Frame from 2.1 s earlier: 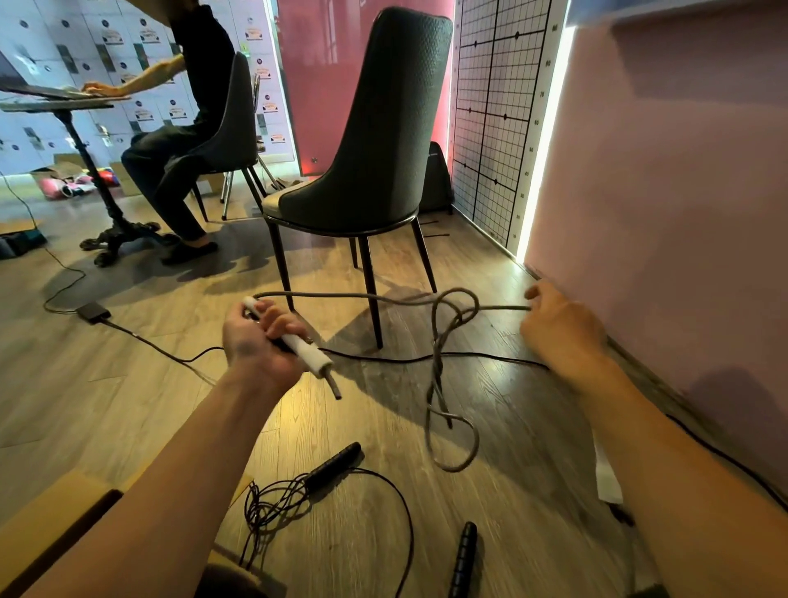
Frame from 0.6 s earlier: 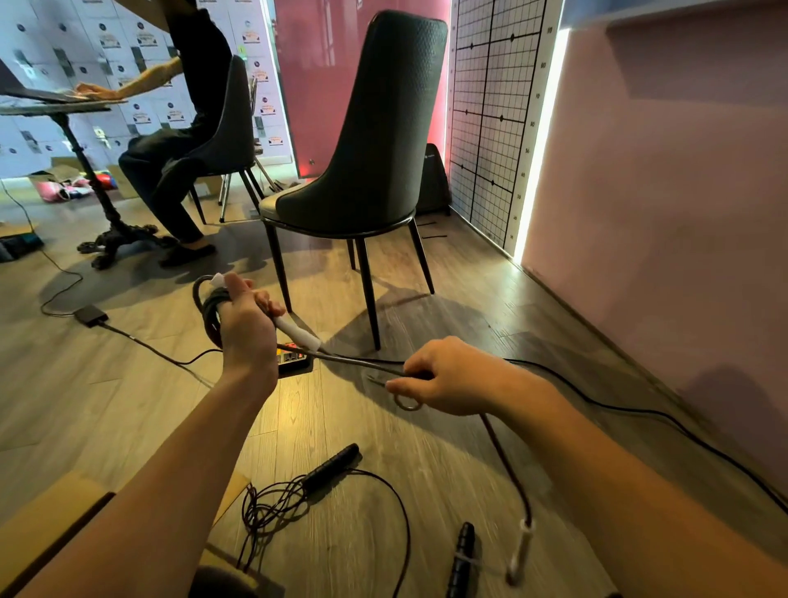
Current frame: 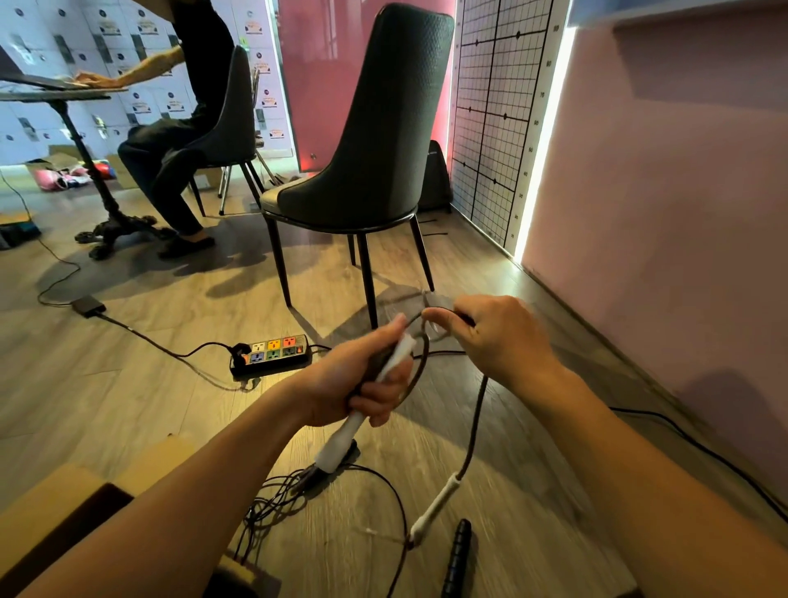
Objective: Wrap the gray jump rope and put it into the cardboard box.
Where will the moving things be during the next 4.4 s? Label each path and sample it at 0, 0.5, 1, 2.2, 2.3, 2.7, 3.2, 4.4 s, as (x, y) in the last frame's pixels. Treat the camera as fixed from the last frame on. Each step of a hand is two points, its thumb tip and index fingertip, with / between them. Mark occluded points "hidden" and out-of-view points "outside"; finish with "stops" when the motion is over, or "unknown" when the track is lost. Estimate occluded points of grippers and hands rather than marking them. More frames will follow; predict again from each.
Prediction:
gray jump rope with white handles: (409, 351) (327, 316) (342, 350) (412, 348) (402, 348) (370, 300) (396, 302) (417, 302)
left hand: (403, 317)/(391, 376) (252, 261)/(266, 284) (190, 289)/(226, 290) (398, 334)/(384, 372) (390, 320)/(380, 359) (365, 321)/(357, 354) (351, 324)/(348, 355) (377, 358)/(363, 392)
right hand: (426, 313)/(458, 335) (452, 357)/(435, 327) (484, 365)/(476, 385) (455, 342)/(431, 345) (438, 320)/(409, 346) (441, 298)/(429, 319) (481, 309)/(472, 308) (539, 260)/(535, 288)

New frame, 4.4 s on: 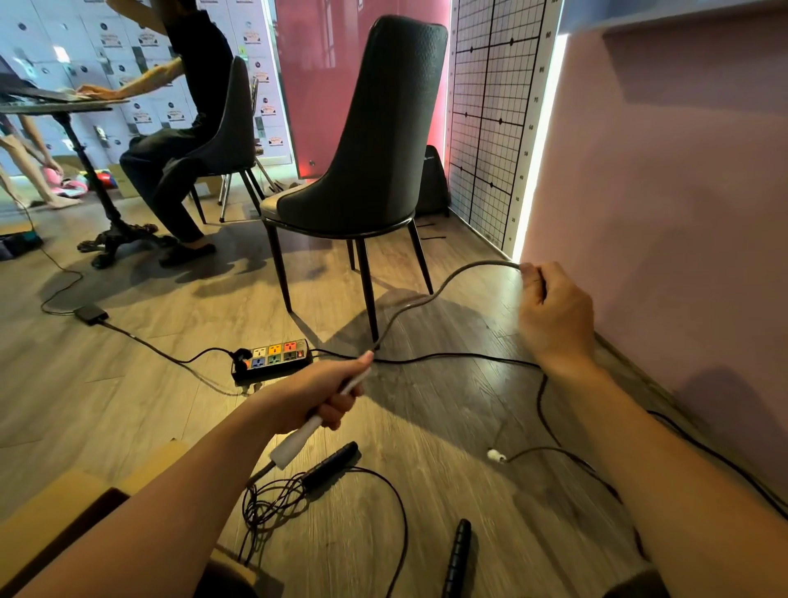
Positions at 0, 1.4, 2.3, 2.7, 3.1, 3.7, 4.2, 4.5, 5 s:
gray jump rope with white handles: (412, 305) (410, 344) (305, 327) (352, 328) (398, 367) (361, 341) (353, 335) (341, 327) (326, 330)
left hand: (374, 359)/(362, 392) (406, 334)/(414, 388) (270, 275)/(296, 280) (383, 329)/(377, 363) (422, 366)/(403, 408) (321, 284)/(347, 337) (307, 282)/(336, 329) (302, 280)/(335, 324) (283, 292)/(314, 325)
right hand: (530, 262)/(526, 289) (427, 305)/(433, 314) (392, 387)/(412, 407) (420, 347)/(438, 357) (456, 328)/(462, 310) (457, 308)/(453, 316) (458, 310)/(453, 309) (470, 296)/(469, 326) (495, 274)/(492, 306)

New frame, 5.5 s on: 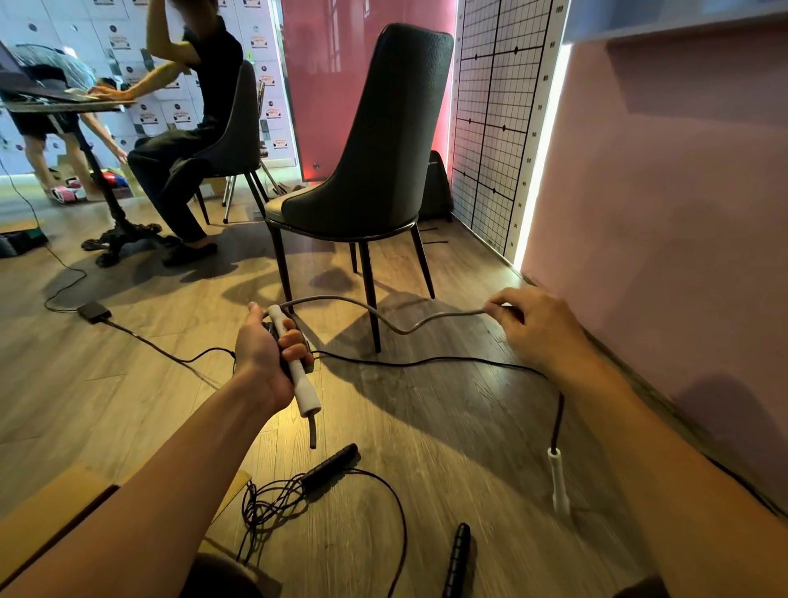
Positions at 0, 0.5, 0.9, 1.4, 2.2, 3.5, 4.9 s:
gray jump rope with white handles: (302, 339) (290, 338) (326, 343) (393, 375) (308, 333) (392, 350) (32, 508)
left hand: (257, 302)/(290, 326) (223, 307)/(253, 303) (318, 296)/(340, 324) (395, 323)/(410, 393) (269, 280)/(297, 293) (367, 289)/(375, 328) (33, 485)/(49, 502)
right hand: (487, 301)/(488, 310) (459, 408)/(479, 435) (453, 334)/(446, 355) (459, 305)/(458, 321) (410, 402)/(430, 428) (413, 287)/(390, 307) (85, 483)/(66, 459)

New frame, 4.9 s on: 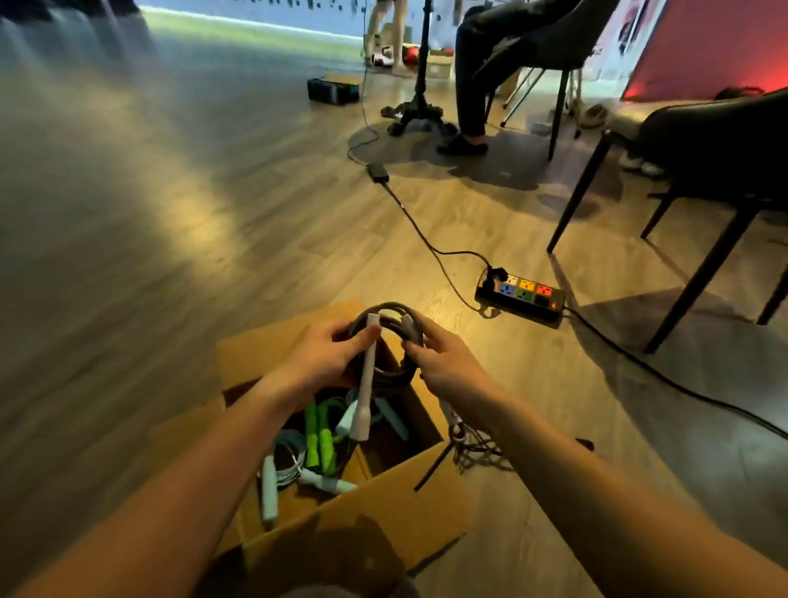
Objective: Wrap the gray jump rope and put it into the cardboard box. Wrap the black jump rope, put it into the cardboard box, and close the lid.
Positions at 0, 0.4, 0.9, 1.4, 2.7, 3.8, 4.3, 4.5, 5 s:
gray jump rope with white handles: (387, 350) (330, 390) (342, 451) (342, 453) (382, 453) hidden hidden hidden hidden
black jump rope: (486, 450) (486, 450) (486, 450) (486, 450) (542, 449) (695, 400) outside outside outside
left hand: (382, 324)/(377, 342) (318, 383)/(320, 373) (340, 440)/(339, 439) (340, 444)/(326, 423) (553, 470)/(548, 450) (717, 389)/(746, 357) outside outside outside
right hand: (409, 344)/(398, 310) (342, 386)/(327, 362) (359, 442)/(353, 430) (365, 434)/(365, 430) (575, 472)/(560, 462) (731, 431)/(739, 433) outside outside outside

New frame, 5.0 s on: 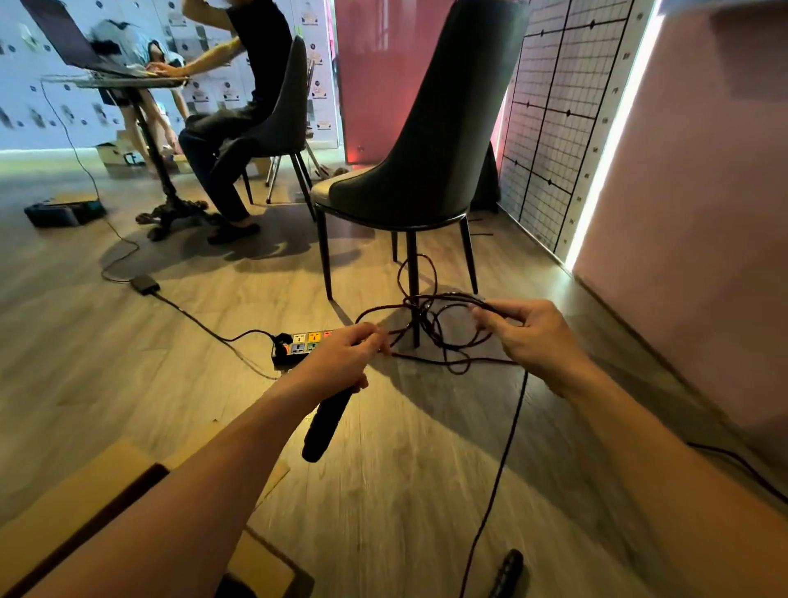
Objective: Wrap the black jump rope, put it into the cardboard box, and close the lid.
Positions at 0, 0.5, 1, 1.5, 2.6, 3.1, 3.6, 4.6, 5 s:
black jump rope: (431, 323) (452, 354) (429, 442) (455, 353) (469, 441) (450, 408) (435, 384) (432, 361) (414, 373)
left hand: (385, 332)/(389, 356) (380, 331)/(388, 353) (409, 363)/(410, 386) (359, 325)/(366, 341) (399, 357)/(402, 387) (405, 356)/(405, 377) (313, 328)/(325, 340) (373, 319)/(378, 348) (387, 318)/(389, 345)
right hand: (476, 310)/(469, 304) (551, 363)/(551, 376) (409, 360)/(395, 357) (532, 317)/(529, 343) (406, 373)/(402, 374) (424, 367)/(415, 368) (540, 350)/(526, 358) (541, 342)/(549, 369) (411, 366)/(399, 354)

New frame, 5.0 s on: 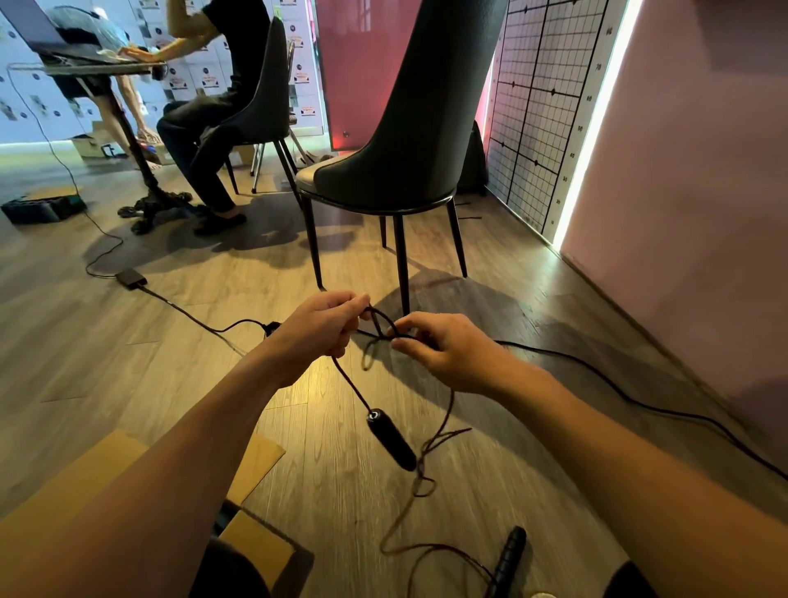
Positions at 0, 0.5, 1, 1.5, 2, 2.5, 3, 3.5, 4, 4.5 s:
black jump rope: (400, 351) (431, 329) (407, 296) (399, 284) (396, 322) (397, 267) (406, 293) (431, 270) (426, 262) (397, 294)
left hand: (370, 297)/(374, 323) (347, 316)/(355, 330) (316, 295)/(322, 303) (329, 293)/(345, 303) (382, 296)/(399, 305) (367, 295)/(380, 291) (365, 286)/(382, 291) (355, 284)/(358, 276) (384, 283)/(374, 323) (382, 292)/(387, 326)
right hand: (397, 343)/(385, 332) (460, 300)/(458, 306) (481, 284)/(485, 309) (505, 286)/(504, 308) (408, 374)/(384, 328) (436, 298)/(413, 291) (436, 297)/(428, 297) (513, 276)/(498, 281) (481, 245)/(465, 252) (420, 303)/(411, 298)

